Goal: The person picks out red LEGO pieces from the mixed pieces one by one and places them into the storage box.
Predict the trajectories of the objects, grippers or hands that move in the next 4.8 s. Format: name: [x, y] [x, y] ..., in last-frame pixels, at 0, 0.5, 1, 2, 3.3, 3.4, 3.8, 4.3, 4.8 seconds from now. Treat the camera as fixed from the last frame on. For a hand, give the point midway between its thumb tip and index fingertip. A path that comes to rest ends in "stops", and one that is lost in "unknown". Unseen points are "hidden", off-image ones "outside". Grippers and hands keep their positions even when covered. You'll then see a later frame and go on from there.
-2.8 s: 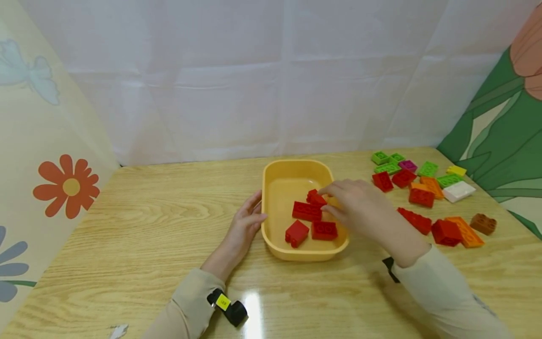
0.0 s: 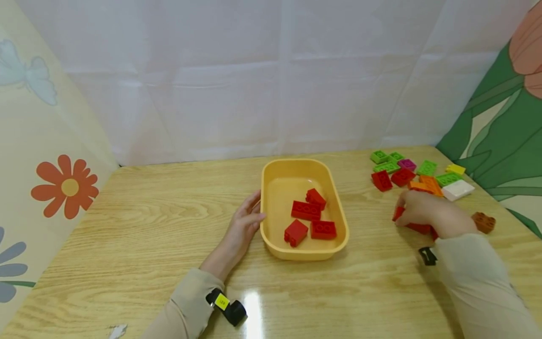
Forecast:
long red LEGO brick: hidden hidden [402, 213] [373, 187] [336, 191] [333, 194] [323, 206] [314, 229] [311, 237]

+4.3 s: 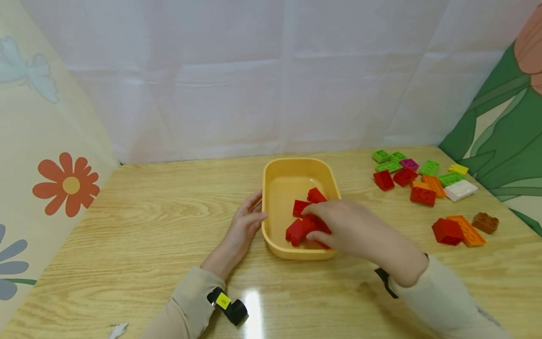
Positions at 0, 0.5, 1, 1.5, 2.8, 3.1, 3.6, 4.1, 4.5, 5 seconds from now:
long red LEGO brick: [316, 229] [312, 236] [311, 237] [312, 237] [316, 241] stops
right hand: [318, 229] [318, 242] [317, 242] [318, 240] [365, 225] [385, 225] [423, 225] [452, 232] stops

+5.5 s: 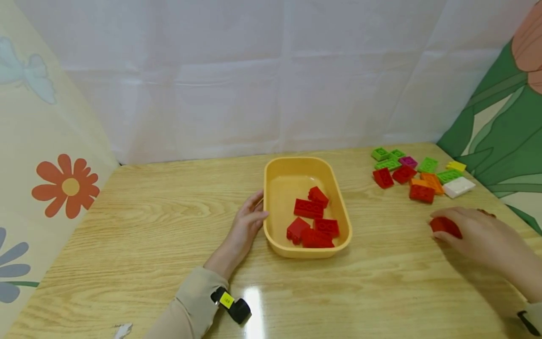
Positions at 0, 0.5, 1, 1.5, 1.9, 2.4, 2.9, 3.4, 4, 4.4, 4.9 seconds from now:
chunky square red LEGO brick: [445, 226] [431, 219] [402, 204] [376, 186] [352, 177] [320, 173] [307, 182] [305, 187] [299, 192] stops
right hand: [447, 228] [431, 221] [406, 207] [379, 189] [355, 179] [324, 176] [312, 184] [308, 192] [310, 190] [320, 177] [351, 159]

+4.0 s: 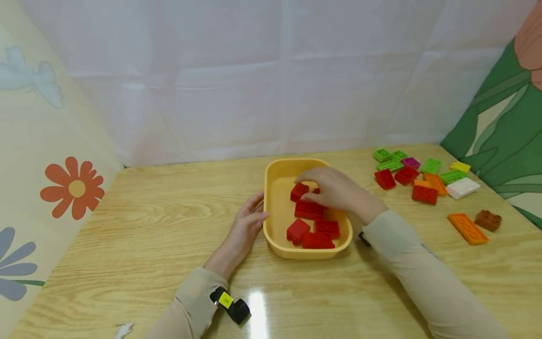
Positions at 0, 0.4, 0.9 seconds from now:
right hand: [310, 191] [320, 178] [351, 160]

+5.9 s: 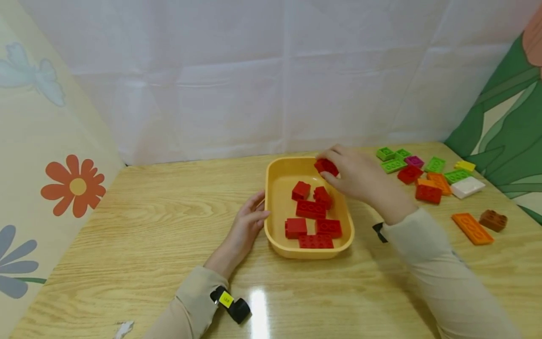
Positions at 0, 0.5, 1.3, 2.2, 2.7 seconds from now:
flat red LEGO brick: [326, 167] [314, 180] [308, 191] [311, 191] [312, 194]
right hand: [331, 168] [320, 183] [315, 194] [316, 188] unknown

